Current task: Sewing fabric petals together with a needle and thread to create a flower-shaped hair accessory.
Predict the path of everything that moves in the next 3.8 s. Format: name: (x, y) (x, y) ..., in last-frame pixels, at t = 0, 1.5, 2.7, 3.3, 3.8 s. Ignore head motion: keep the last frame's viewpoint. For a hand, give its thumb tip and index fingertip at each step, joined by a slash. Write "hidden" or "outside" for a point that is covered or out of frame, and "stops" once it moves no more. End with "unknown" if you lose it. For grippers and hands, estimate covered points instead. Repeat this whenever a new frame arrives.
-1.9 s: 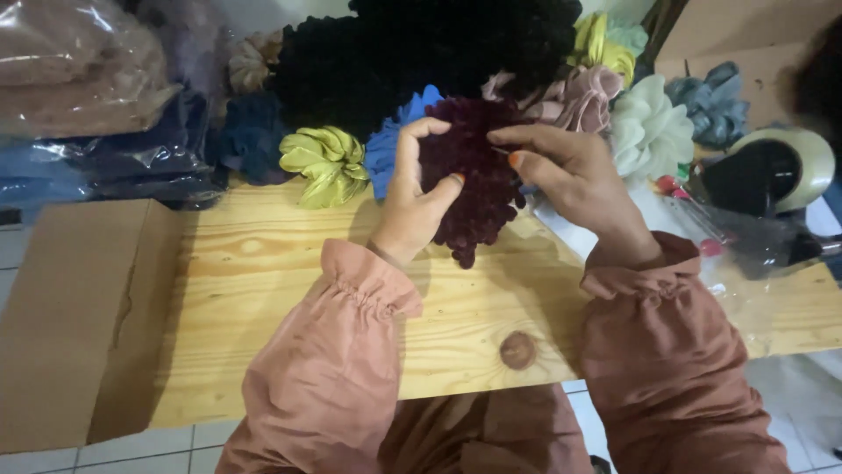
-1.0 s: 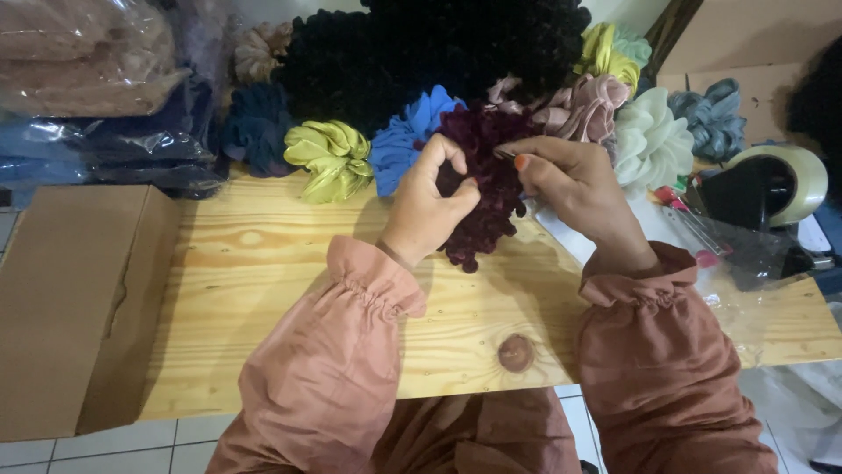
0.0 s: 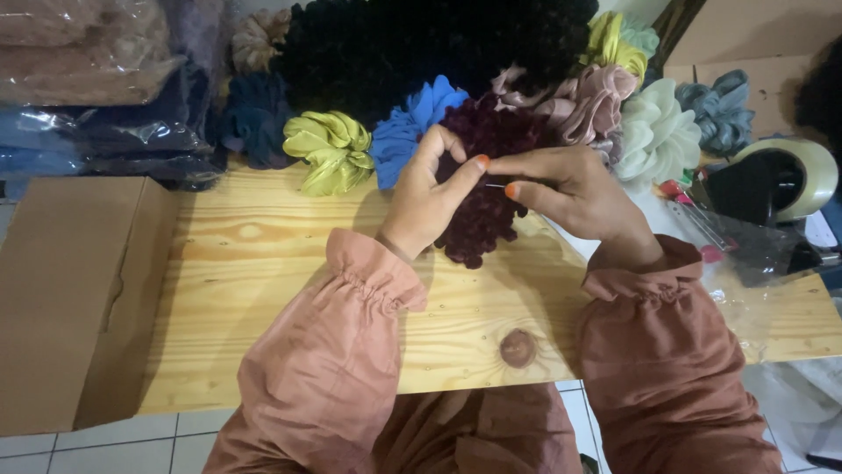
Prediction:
thin metal needle tool: (496, 186) (505, 164) (523, 157) (508, 164) (529, 151)
left hand: (483, 157)/(462, 155) (456, 155)/(432, 127) (486, 170)/(453, 168) (497, 179)/(466, 174) (492, 164)/(460, 135)
right hand: (514, 189)/(492, 168) (524, 167)/(518, 176) (535, 157)/(512, 143) (523, 170)/(507, 157) (544, 159)/(518, 139)

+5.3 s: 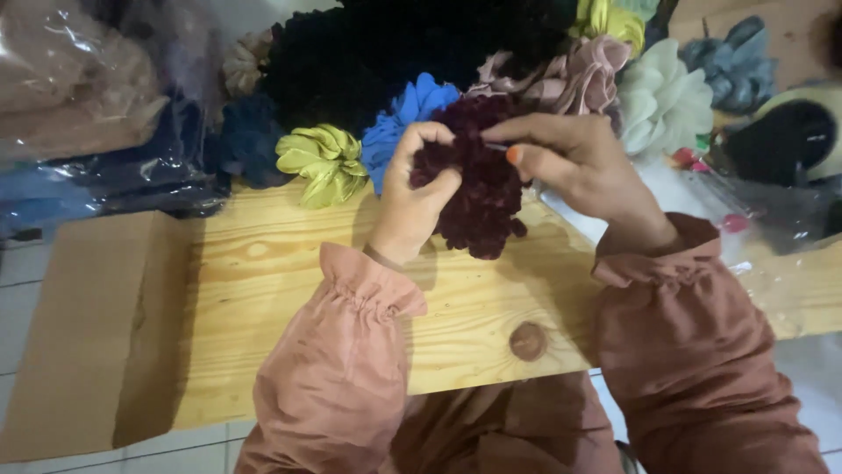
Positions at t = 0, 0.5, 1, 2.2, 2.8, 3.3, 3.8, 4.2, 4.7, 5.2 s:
burgundy fabric flower: (474, 175) (475, 165) (474, 163) (475, 172) (469, 173) (471, 175) (466, 174) (474, 170) (468, 155) (466, 157)
thin metal needle tool: (497, 147) (511, 155) (501, 151) (502, 143) (494, 159) (485, 161) (494, 159) (516, 143) (486, 176) (484, 135)
left hand: (457, 162)/(448, 133) (472, 170)/(448, 151) (468, 178)/(446, 156) (488, 171)/(452, 150) (430, 148)/(421, 138) (429, 148)/(444, 123) (427, 139)/(432, 140) (464, 166)/(448, 145) (445, 142)/(439, 148) (457, 162)/(434, 155)
right hand: (513, 150)/(489, 131) (520, 157)/(499, 144) (515, 155)/(494, 140) (515, 146)/(488, 137) (508, 163)/(483, 154) (501, 163)/(480, 156) (510, 158)/(485, 154) (528, 146)/(500, 135) (500, 177)/(474, 169) (502, 133)/(477, 133)

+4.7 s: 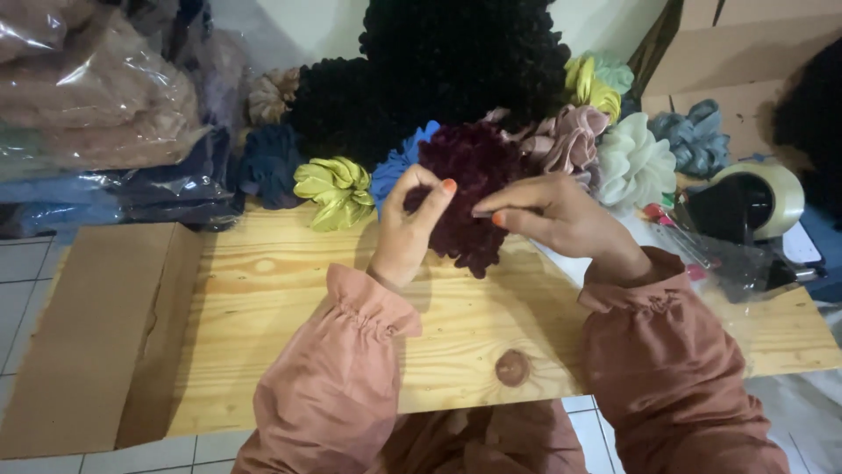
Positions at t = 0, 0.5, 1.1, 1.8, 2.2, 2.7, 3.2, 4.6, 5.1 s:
burgundy fabric flower: (468, 195) (467, 195) (469, 198) (467, 205) (472, 202) (473, 203) (474, 201) (480, 211) (476, 197)
thin metal needle tool: (484, 215) (485, 180) (487, 185) (481, 199) (489, 181) (490, 175) (486, 178) (490, 183) (493, 185)
left hand: (449, 182)/(444, 187) (458, 199)/(439, 192) (452, 204)/(436, 189) (452, 194)/(426, 190) (458, 208)/(438, 185) (462, 212)/(442, 188) (469, 210)/(440, 157) (455, 190)/(444, 203) (463, 213)/(449, 183)
right hand: (496, 216)/(475, 208) (500, 179)/(479, 177) (500, 186)/(481, 183) (492, 201)/(473, 191) (503, 185)/(483, 176) (501, 181)/(481, 169) (501, 181)/(483, 173) (504, 185)/(484, 171) (507, 192)/(487, 176)

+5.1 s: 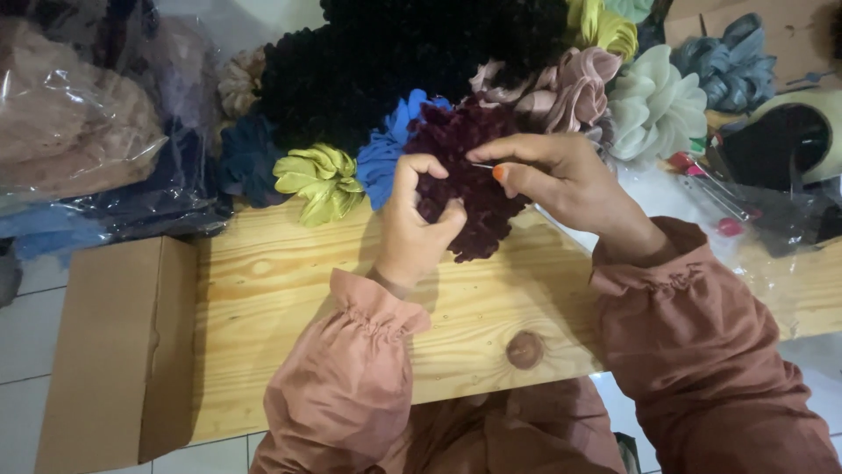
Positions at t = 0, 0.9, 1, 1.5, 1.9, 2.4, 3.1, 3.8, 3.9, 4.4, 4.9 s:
thin metal needle tool: (483, 166) (479, 171) (477, 172) (481, 172) (490, 166) (510, 159) (486, 178) (493, 168) (495, 168) (489, 173) (501, 152)
left hand: (454, 198)/(435, 167) (471, 188)/(460, 180) (470, 187)/(460, 180) (454, 181)/(428, 158) (448, 181)/(432, 149) (454, 187)/(460, 186) (481, 206)/(464, 204) (470, 203)/(452, 203) (463, 203)/(446, 200) (454, 205)/(441, 165) (456, 208)/(466, 185)
right hand: (499, 172)/(475, 156) (491, 176)/(475, 171) (491, 175)/(474, 171) (495, 172)/(478, 167) (504, 170)/(482, 159) (525, 164)/(494, 158) (498, 177)/(474, 178) (507, 170)/(485, 167) (510, 169)/(488, 168) (505, 174)/(479, 160) (518, 159)/(493, 151)

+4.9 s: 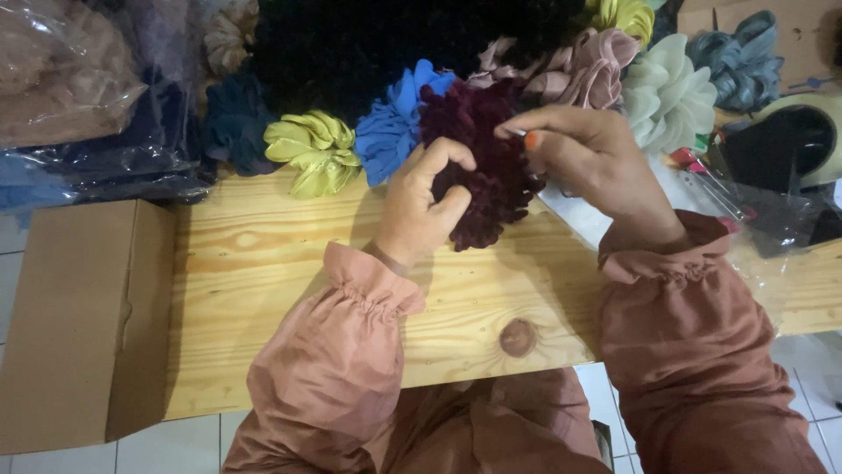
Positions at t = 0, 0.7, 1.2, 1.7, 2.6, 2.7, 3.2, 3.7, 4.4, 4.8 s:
burgundy fabric flower: (480, 162) (480, 170) (475, 164) (484, 164) (488, 170) (486, 170) (490, 173) (481, 168) (480, 181) (479, 161)
thin metal needle tool: (516, 132) (496, 154) (505, 147) (510, 138) (511, 151) (511, 146) (514, 141) (513, 151) (487, 184) (499, 160)
left hand: (460, 189)/(474, 164) (483, 171)/(457, 181) (453, 168)/(435, 164) (460, 173)/(449, 126) (467, 205)/(473, 183) (466, 207)/(474, 186) (466, 206)/(470, 185) (464, 182)/(446, 167) (460, 148)/(432, 107) (477, 181)/(446, 122)
right hand: (533, 140)/(507, 130) (511, 158)/(491, 152) (520, 150)/(499, 144) (528, 141)/(500, 125) (528, 156)/(507, 150) (530, 154)/(509, 149) (533, 144)/(506, 141) (527, 149)/(503, 148) (504, 184)/(476, 167) (514, 161)/(492, 149)

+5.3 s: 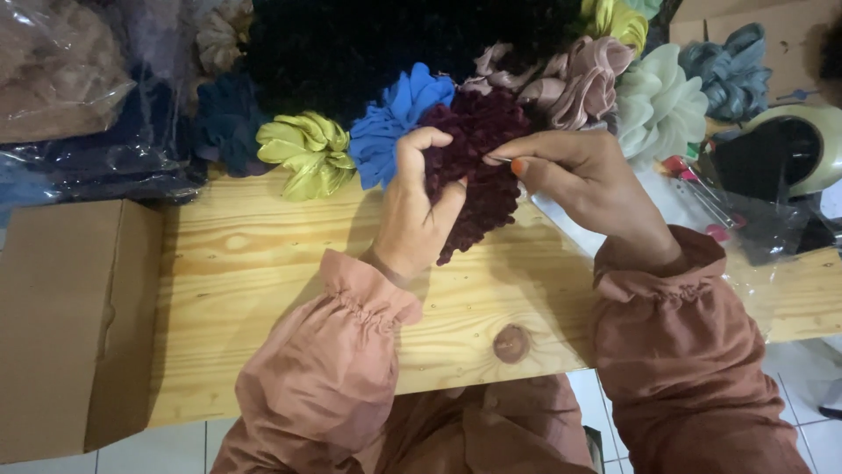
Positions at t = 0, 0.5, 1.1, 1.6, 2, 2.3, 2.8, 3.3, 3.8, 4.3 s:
thin metal needle tool: (501, 161) (501, 167) (497, 161) (494, 165) (503, 163) (491, 169) (500, 166) (522, 153) (497, 164) (503, 158)
left hand: (457, 175)/(442, 131) (436, 163)/(426, 134) (489, 189)/(452, 145) (444, 171)/(436, 150) (433, 171)/(430, 136) (442, 176)/(451, 132) (432, 170)/(452, 121) (446, 180)/(471, 173) (484, 189)/(469, 186) (451, 176)/(441, 167)
right hand: (516, 162)/(493, 151) (513, 167)/(491, 163) (517, 165)/(486, 145) (510, 167)/(487, 166) (519, 168)/(496, 162) (511, 171)/(484, 152) (511, 168)/(487, 158) (535, 157)/(511, 146) (507, 166)/(492, 159) (522, 166)/(504, 158)

